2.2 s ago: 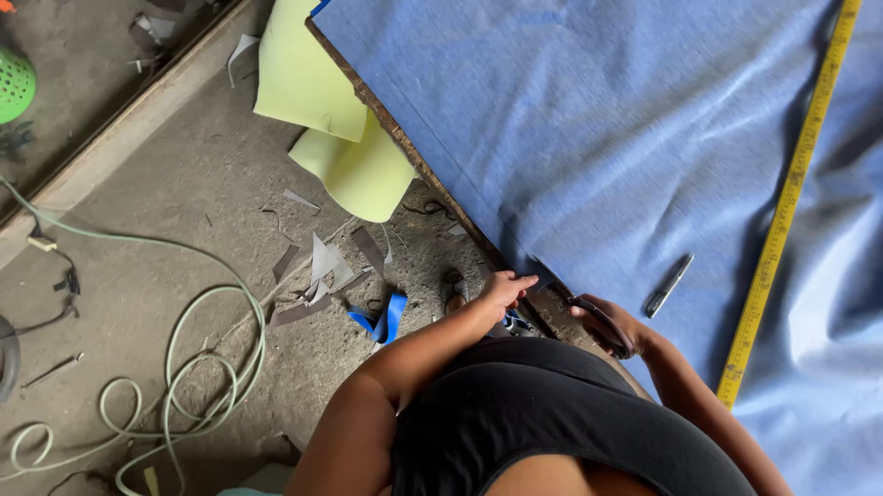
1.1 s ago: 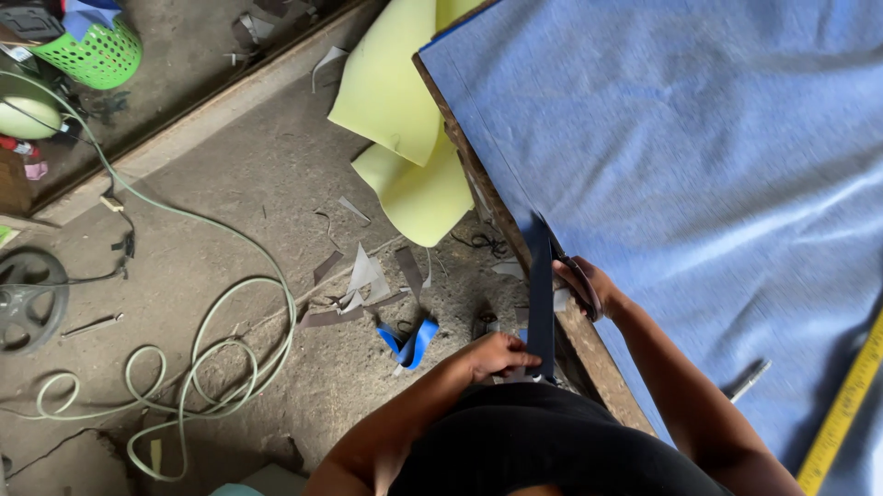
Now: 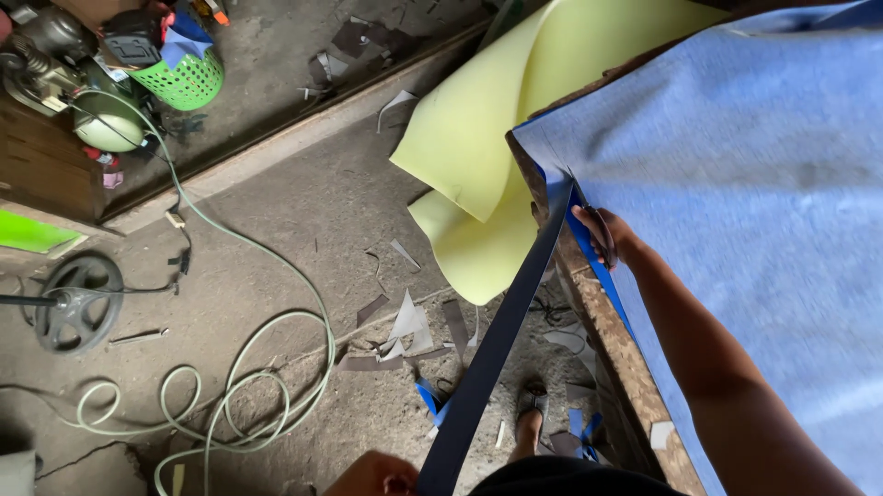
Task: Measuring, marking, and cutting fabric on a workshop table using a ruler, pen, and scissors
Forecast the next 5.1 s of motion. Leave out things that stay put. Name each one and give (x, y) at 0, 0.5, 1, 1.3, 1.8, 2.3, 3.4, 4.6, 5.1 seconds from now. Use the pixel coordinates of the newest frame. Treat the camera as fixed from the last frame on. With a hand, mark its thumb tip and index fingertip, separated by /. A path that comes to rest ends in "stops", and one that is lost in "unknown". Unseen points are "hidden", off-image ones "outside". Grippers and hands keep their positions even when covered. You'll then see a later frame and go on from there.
dark-handled scissors: (589, 216) (556, 124) (689, 331) outside outside outside hidden outside outside
long blue fabric strip: (515, 337) (450, 278) (513, 368) outside outside outside outside hidden hidden
right hand: (572, 205)/(583, 225) (536, 109)/(549, 132) (689, 335)/(692, 327) outside outside outside outside outside outside

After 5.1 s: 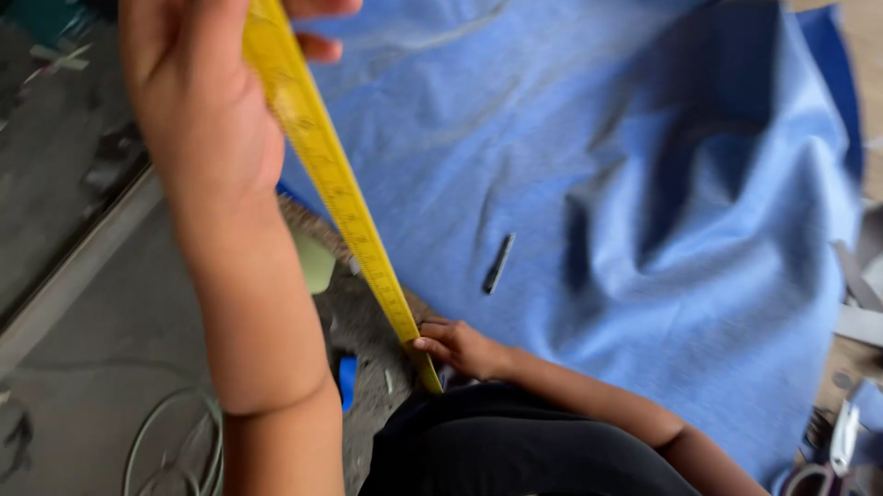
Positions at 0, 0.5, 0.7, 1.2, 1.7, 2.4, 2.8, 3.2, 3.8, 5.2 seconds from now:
long yellow ruler: (338, 193) (222, 183) (186, 180) (125, 279) (122, 281) (129, 285) (132, 288) (126, 311) (262, 412) (360, 482)
silver and black pen: (498, 263) (498, 263) (498, 263) (496, 260) (363, 113) (269, 114) (266, 123) (295, 117) (442, 243) (598, 380)
right hand: (417, 343)/(423, 350) (543, 270)/(516, 252) (519, 263)/(506, 245) (515, 263)/(519, 252) (386, 115)/(405, 101) (289, 131)/(291, 131) (285, 139)/(284, 140) (325, 131)/(319, 124) (451, 242)/(452, 240) (597, 347)/(598, 350)

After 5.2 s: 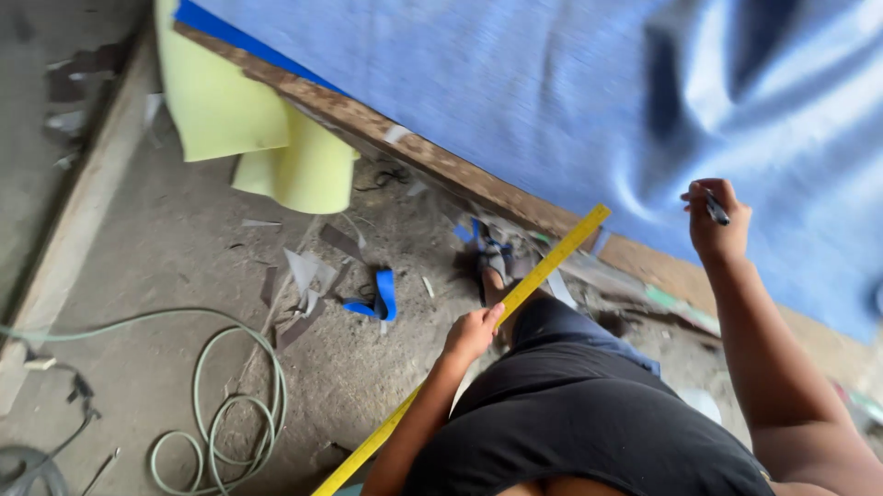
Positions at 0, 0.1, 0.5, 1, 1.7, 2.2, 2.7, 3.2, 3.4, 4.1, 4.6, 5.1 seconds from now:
long yellow ruler: (455, 354) (467, 372) (555, 365) (630, 379) (634, 408) (543, 443) (506, 174) (441, 99) (438, 109) (403, 76) (389, 77) (394, 74)
silver and black pen: (713, 207) (760, 248) outside outside (754, 216) (685, 213) (620, 209) (547, 148) (553, 153) (561, 181) (560, 189) (578, 170)
left hand: (500, 301)/(495, 331) (525, 313)/(519, 343) (610, 312)/(600, 343) (651, 339)/(649, 370) (663, 345)/(659, 379) (662, 350)/(641, 383) (491, 253)/(483, 228) (393, 147)/(392, 134) (337, 80)/(321, 62) (312, 37)/outside (313, 34)/(267, 1) (312, 27)/outside
right hand: (695, 182)/(693, 186) (746, 223)/(739, 229) outside outside/(881, 242) (738, 225)/(732, 226) (712, 298)/(693, 286) (593, 232)/(603, 215) (530, 170)/(547, 151) (530, 169)/(543, 145) (554, 174)/(579, 164) (545, 177)/(564, 179) (581, 148)/(596, 153)

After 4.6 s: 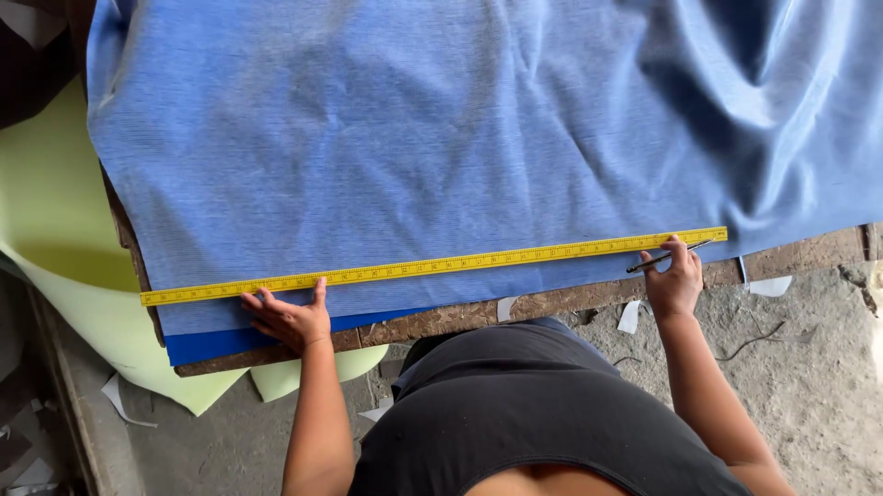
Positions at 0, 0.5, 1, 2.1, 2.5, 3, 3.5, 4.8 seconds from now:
long yellow ruler: (436, 266) (442, 262) (372, 273) (457, 257) (534, 251) (576, 246) (616, 250) (679, 220)
silver and black pen: (668, 256) (679, 234) (306, 226) (585, 241) (704, 236) (769, 233) (783, 236) outside
left hand: (323, 276)/(259, 286) (324, 275)/(252, 284) (331, 276)/(253, 286) (328, 271)/(253, 282) (397, 274)/(338, 279) (469, 274)/(413, 273) (512, 288)/(463, 275) (600, 222)/(553, 221)
right hand: (638, 250)/(664, 245) (670, 215)/(680, 208) (302, 228)/(304, 224) (573, 247)/(563, 237) (681, 247)/(683, 231) (731, 246)/(751, 224) (747, 249)/(761, 223) outside

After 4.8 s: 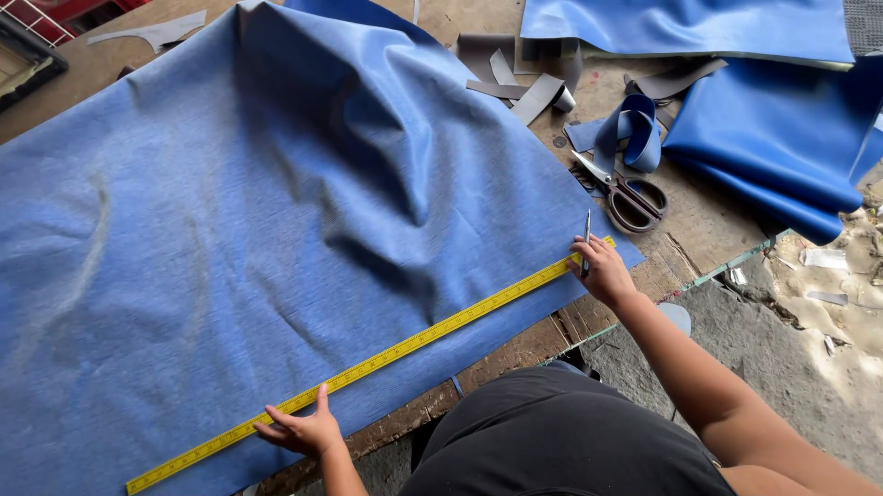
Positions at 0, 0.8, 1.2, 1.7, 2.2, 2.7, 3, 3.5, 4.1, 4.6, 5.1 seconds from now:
long yellow ruler: (378, 362) (427, 341) (412, 347) (399, 353) (406, 354) (404, 353) (398, 353) (401, 352) (421, 358) (499, 317) (550, 226)
silver and black pen: (586, 241) (620, 246) (624, 241) (621, 250) (553, 251) (332, 374) (444, 322) (491, 304) (545, 283) (634, 304) (617, 254)
left hand: (322, 381)/(265, 399) (357, 380)/(292, 412) (356, 381)/(293, 409) (355, 382)/(294, 409) (356, 381)/(291, 413) (359, 383)/(295, 413) (355, 379)/(294, 408) (359, 377)/(296, 404) (341, 392)/(294, 416) (552, 447)/(552, 442) (612, 326)/(610, 324)
right hand: (566, 264)/(568, 248) (590, 254)/(594, 246) (595, 259)/(596, 251) (597, 263)/(601, 253) (544, 248)/(535, 243) (319, 385)/(317, 385) (435, 333)/(430, 330) (525, 279)/(526, 284) (537, 309)/(538, 300) (607, 321)/(620, 299) unknown

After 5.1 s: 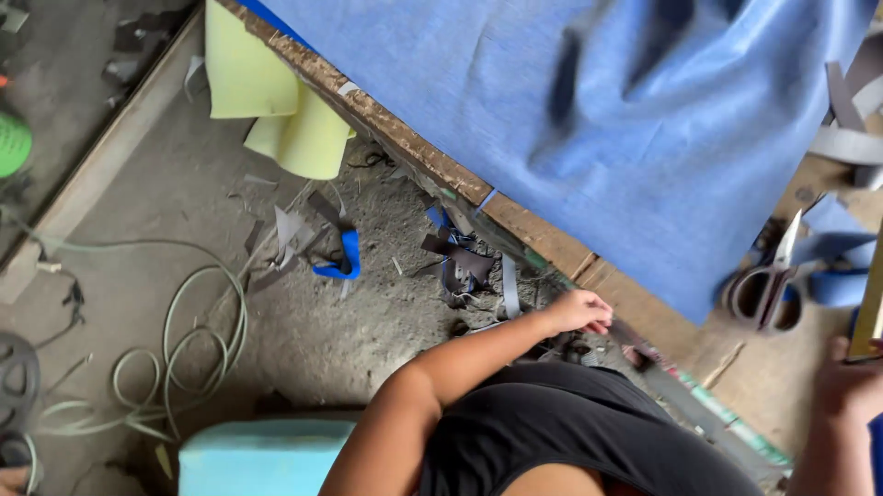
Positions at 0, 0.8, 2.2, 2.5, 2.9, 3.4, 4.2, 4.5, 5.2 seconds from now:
dark-handled scissors: (775, 276) (775, 276) (775, 276) (775, 276) (775, 276) (823, 277) (647, 295) (621, 286) (604, 264)
long yellow ruler: (691, 203) outside stops
silver and black pen: (694, 291) (763, 247) (873, 133) (852, 159) (832, 189) stops
large blue fabric sheet: (593, 96) (593, 96) (612, 102) (607, 109) (613, 118) (619, 119) (617, 135) (613, 139) (623, 133)
left hand: (612, 312)/(612, 313) (711, 283)/(680, 260) (695, 306)/(706, 296) (663, 322)/(667, 321) (679, 317)/(674, 335) (699, 322)/(700, 322) (523, 227)/(511, 225) (538, 227)/(535, 230) (543, 232)/(541, 238)

